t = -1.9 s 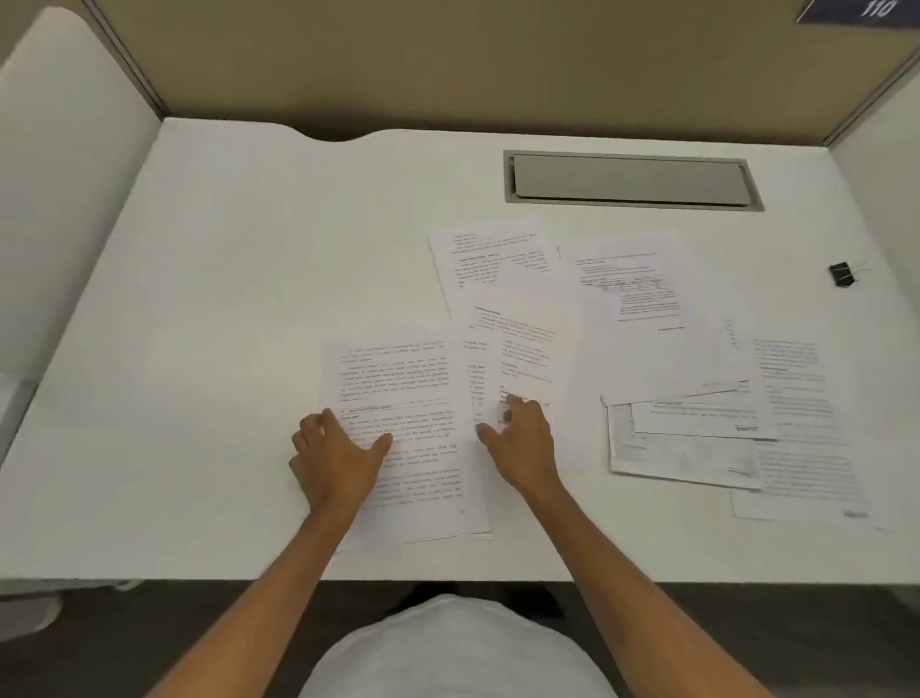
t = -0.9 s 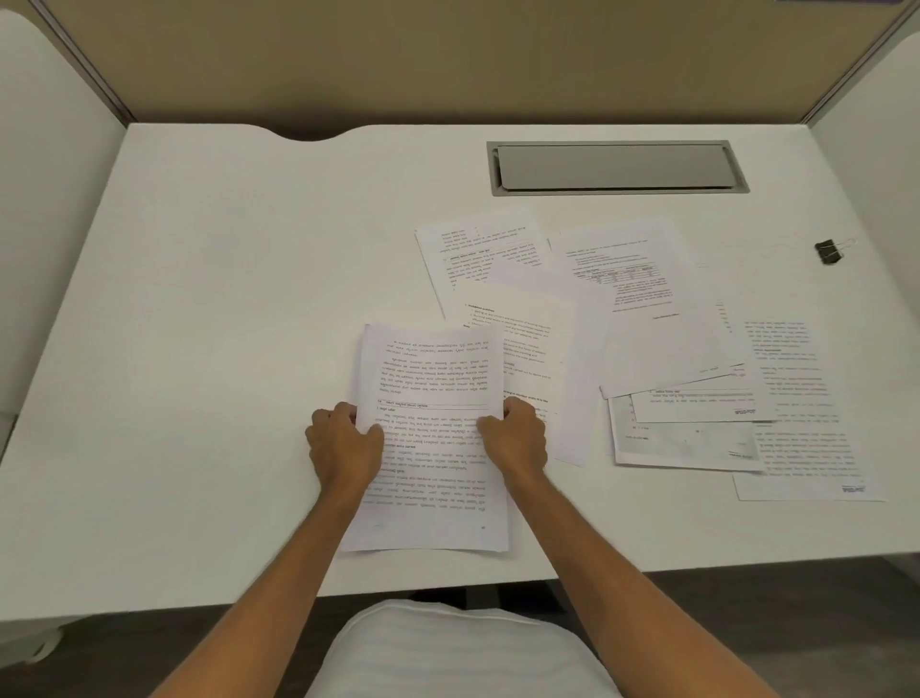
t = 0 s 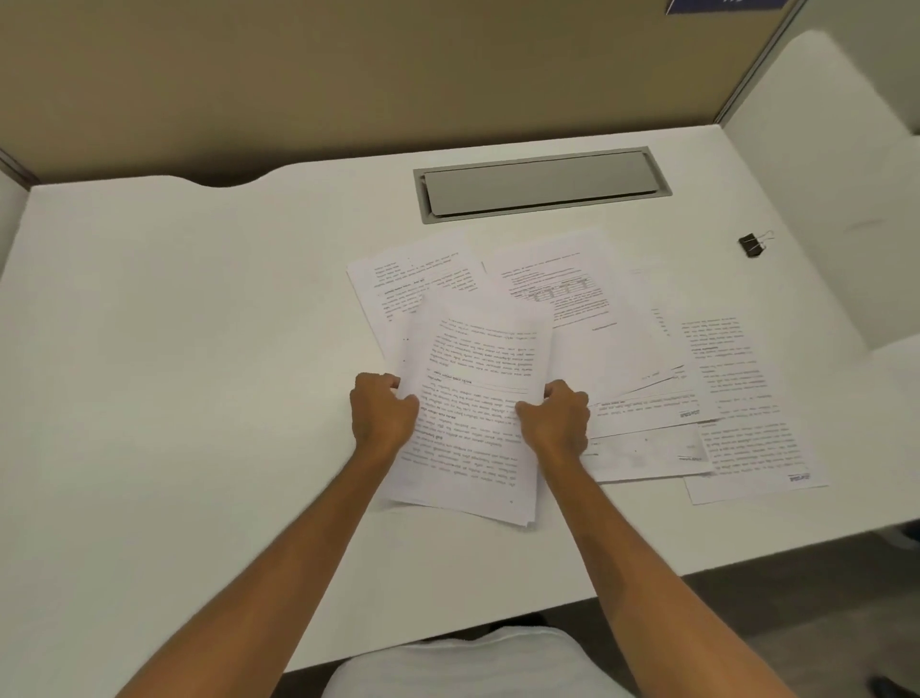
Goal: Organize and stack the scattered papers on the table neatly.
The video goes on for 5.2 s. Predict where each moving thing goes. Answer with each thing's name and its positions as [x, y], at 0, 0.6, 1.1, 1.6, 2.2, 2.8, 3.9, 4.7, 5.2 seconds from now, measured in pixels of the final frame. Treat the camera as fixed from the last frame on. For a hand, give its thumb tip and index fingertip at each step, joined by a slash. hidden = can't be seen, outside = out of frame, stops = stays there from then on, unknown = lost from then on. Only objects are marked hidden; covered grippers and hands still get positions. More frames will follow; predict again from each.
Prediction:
stack of printed white papers: [469, 403] [469, 396] [457, 393] [444, 338] [438, 325] [425, 347] [427, 303] [440, 308] [524, 329]
left hand: [416, 399]/[401, 390] [423, 400]/[403, 391] [413, 390]/[402, 394] [394, 369]/[391, 360] [400, 350]/[389, 343] [380, 359]/[360, 347] [374, 339]/[352, 303] [374, 362]/[378, 351] [463, 370]/[454, 356]
right hand: [520, 401]/[542, 395] [521, 395]/[527, 380] [494, 405]/[506, 360] [489, 342]/[496, 307] [486, 321]/[499, 296] [477, 328]/[485, 311] [502, 313]/[500, 292] [522, 328]/[514, 311] [592, 338]/[596, 326]

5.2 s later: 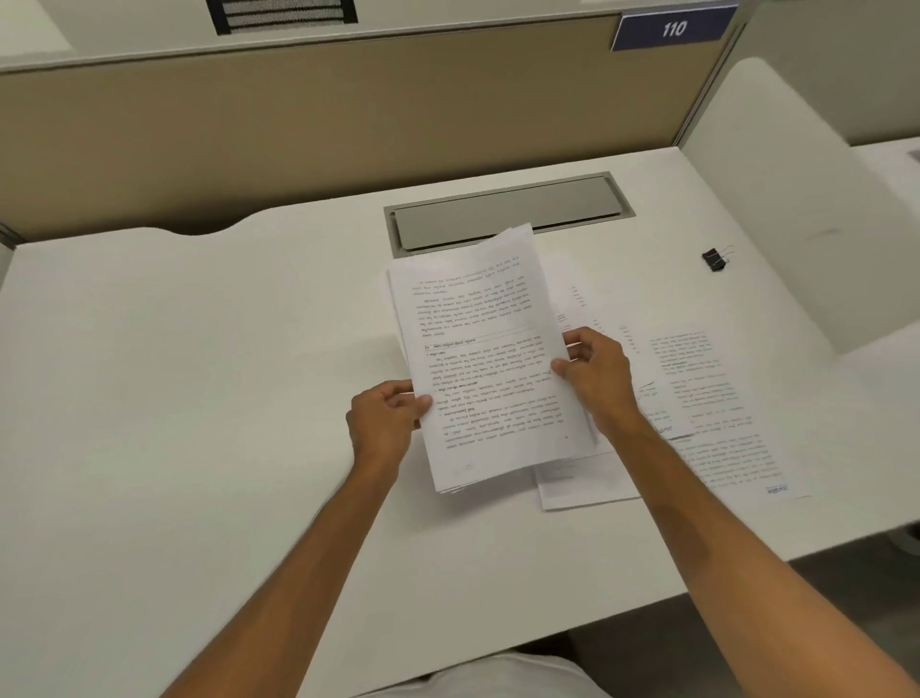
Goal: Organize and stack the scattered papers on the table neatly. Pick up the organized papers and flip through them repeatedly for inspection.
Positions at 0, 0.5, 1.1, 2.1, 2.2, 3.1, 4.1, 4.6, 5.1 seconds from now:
stack of printed white papers: [486, 357] [568, 359] [581, 359] [581, 368] [581, 363] [557, 252] [524, 300] [522, 298] [547, 305]
left hand: [427, 401]/[419, 388] [517, 388]/[510, 379] [531, 384]/[526, 380] [530, 393]/[511, 374] [528, 385]/[494, 359] [486, 304]/[480, 272] [470, 334]/[461, 309] [472, 328]/[444, 296] [463, 274]/[477, 265]
right hand: [553, 362]/[556, 350] [616, 370]/[616, 356] [634, 357]/[634, 342] [625, 363]/[626, 342] [628, 360]/[626, 338] [629, 294]/[632, 262] [587, 339]/[588, 313] [585, 332]/[588, 303] [589, 321]/[595, 291]

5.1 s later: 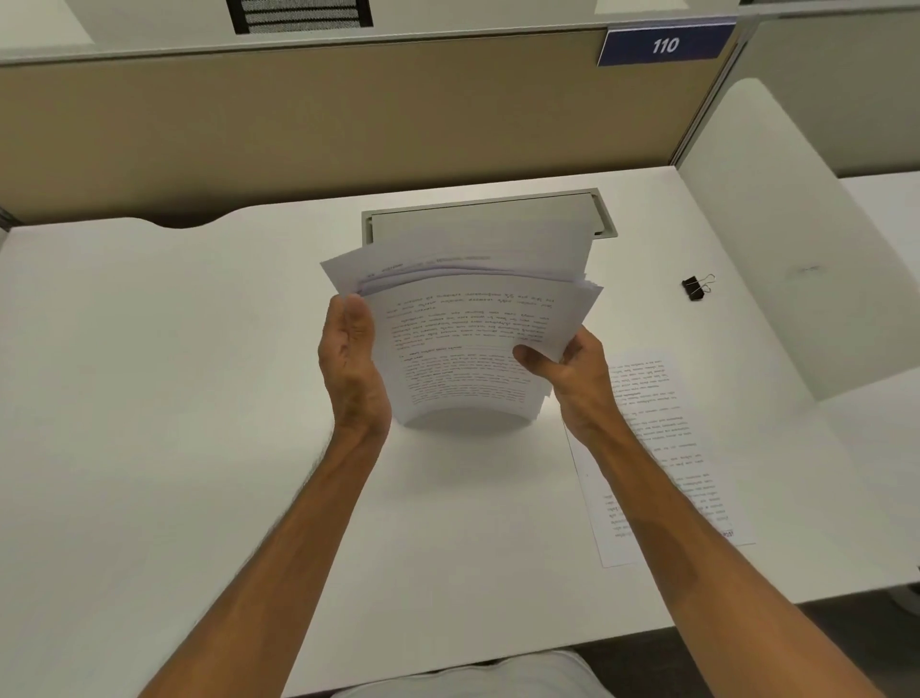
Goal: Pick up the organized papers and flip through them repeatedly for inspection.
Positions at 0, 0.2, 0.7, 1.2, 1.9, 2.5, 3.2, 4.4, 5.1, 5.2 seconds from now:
stack of printed white papers: [463, 331] [464, 330] [462, 337] [464, 334] [467, 350] [468, 370] [483, 352] [639, 442] [653, 445] [656, 446]
left hand: [359, 297]/[378, 288] [365, 295]/[384, 293] [399, 335]/[376, 326] [400, 303]/[380, 287] [377, 351]/[389, 355] [380, 341]/[393, 346] [395, 368]/[407, 374] [579, 438]/[579, 449] [585, 439]/[570, 432] [587, 448]/[590, 442]
right hand: [514, 350]/[531, 318] [512, 354]/[528, 322] [513, 352]/[537, 314] [564, 224]/[564, 264] [567, 341]/[548, 321] [534, 415]/[553, 339] [555, 371]/[553, 336] [705, 452]/[703, 445] [715, 436]/[708, 433] [718, 437]/[706, 434]

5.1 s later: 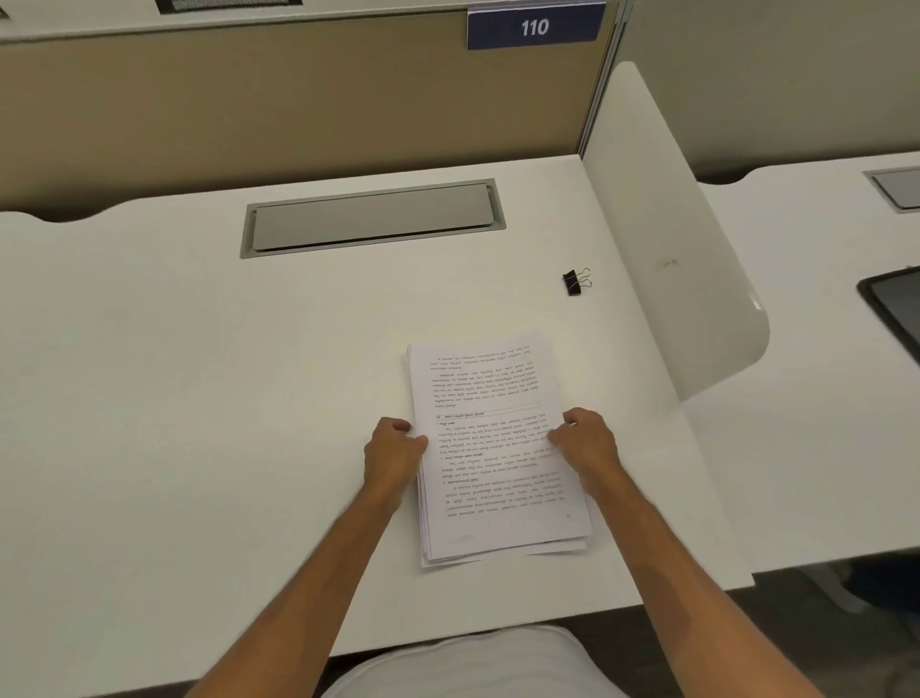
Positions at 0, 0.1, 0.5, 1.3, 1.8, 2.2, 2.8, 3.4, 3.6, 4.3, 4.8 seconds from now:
stack of printed white papers: [493, 445] [494, 446] [443, 349] [356, 356] [362, 354] [374, 346] [384, 361] [351, 357] [354, 364] [359, 369] [364, 373]
left hand: [421, 439]/[412, 431] [422, 448]/[425, 442] [353, 388]/[357, 376] [256, 310]/[262, 319] [234, 300]/[255, 306] [264, 303]/[268, 304] [308, 330]/[325, 305] [235, 347]/[231, 323] [251, 364]/[247, 353] [248, 387]/[243, 379] [261, 413]/[252, 384]
right hand: [557, 436]/[555, 433] [559, 437]/[552, 434] [525, 379]/[513, 348] [438, 283]/[448, 298] [444, 267]/[449, 295] [448, 356]/[454, 316] [426, 315]/[411, 309] [462, 359]/[477, 311] [467, 348]/[460, 325] [469, 360]/[458, 336] [468, 377]/[460, 356]

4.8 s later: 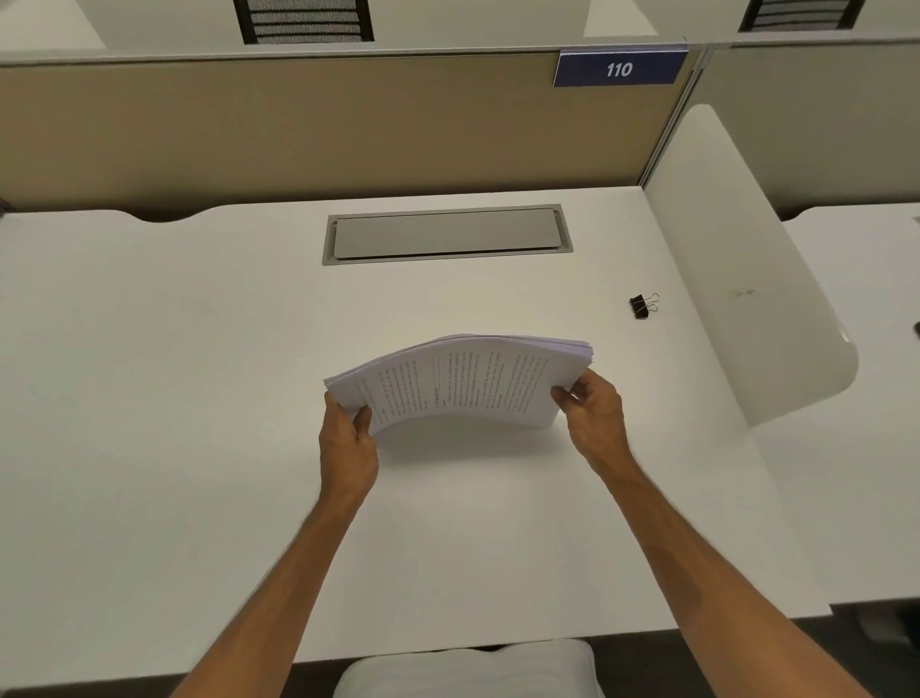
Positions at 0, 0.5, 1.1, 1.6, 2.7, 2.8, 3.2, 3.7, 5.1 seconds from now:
stack of printed white papers: [460, 379] [463, 382] [462, 380] [457, 384] [454, 395] [453, 398] [454, 406] [465, 381] [457, 375]
left hand: [363, 410]/[356, 382] [367, 380]/[348, 382] [344, 364]/[349, 374] [337, 402]/[347, 390] [332, 418]/[347, 395] [330, 419]/[346, 399] [330, 406]/[344, 400] [335, 411]/[380, 409] [407, 402]/[381, 381]
right hand: [557, 390]/[549, 369] [553, 359]/[561, 352] [564, 337]/[559, 347] [572, 377]/[565, 356] [569, 391]/[558, 372] [568, 392]/[557, 373] [566, 388]/[551, 363] [561, 422]/[555, 392] [518, 389]/[522, 356]

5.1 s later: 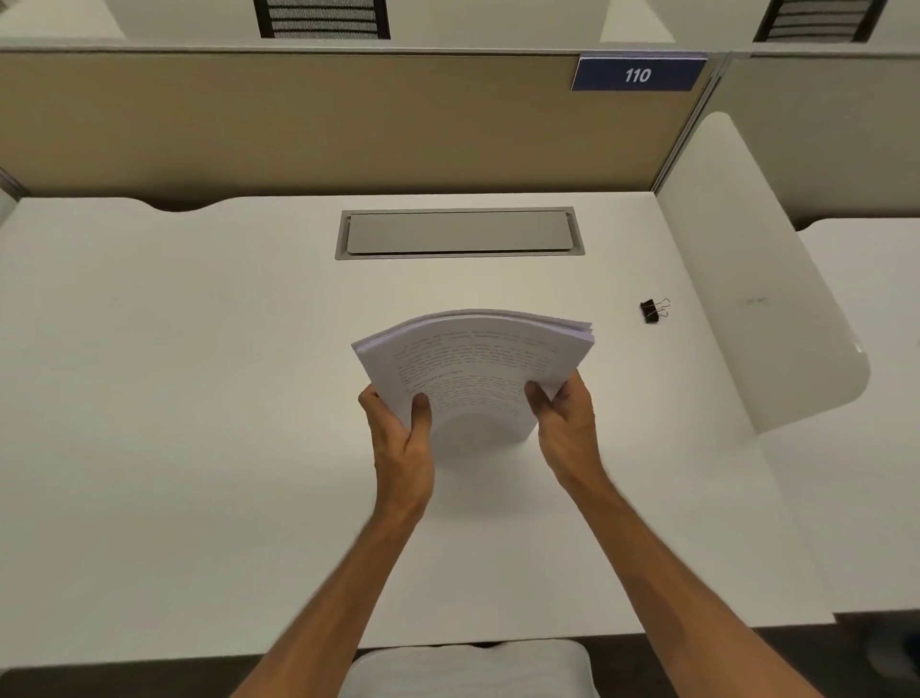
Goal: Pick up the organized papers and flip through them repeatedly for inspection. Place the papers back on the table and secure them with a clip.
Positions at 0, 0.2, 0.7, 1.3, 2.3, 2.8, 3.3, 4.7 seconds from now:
stack of printed white papers: [471, 371] [471, 369] [474, 368] [473, 367] [472, 372] [505, 462] [534, 464] [554, 441]
black binder clip: [650, 311] [650, 311] [650, 311] [650, 311] [650, 311] [650, 311] [650, 311] [618, 305]
left hand: [422, 396]/[399, 374] [416, 400]/[406, 378] [425, 407]/[405, 387] [433, 403]/[401, 370] [355, 282]/[361, 281] [422, 370]/[423, 374] [463, 387]/[456, 380] [490, 365]/[485, 359]
right hand: [531, 388]/[536, 355] [530, 393]/[531, 358] [526, 397]/[530, 356] [529, 390]/[525, 355] [537, 381]/[526, 346] [556, 460]/[538, 428] [588, 456]/[584, 443] [623, 299]/[628, 303]

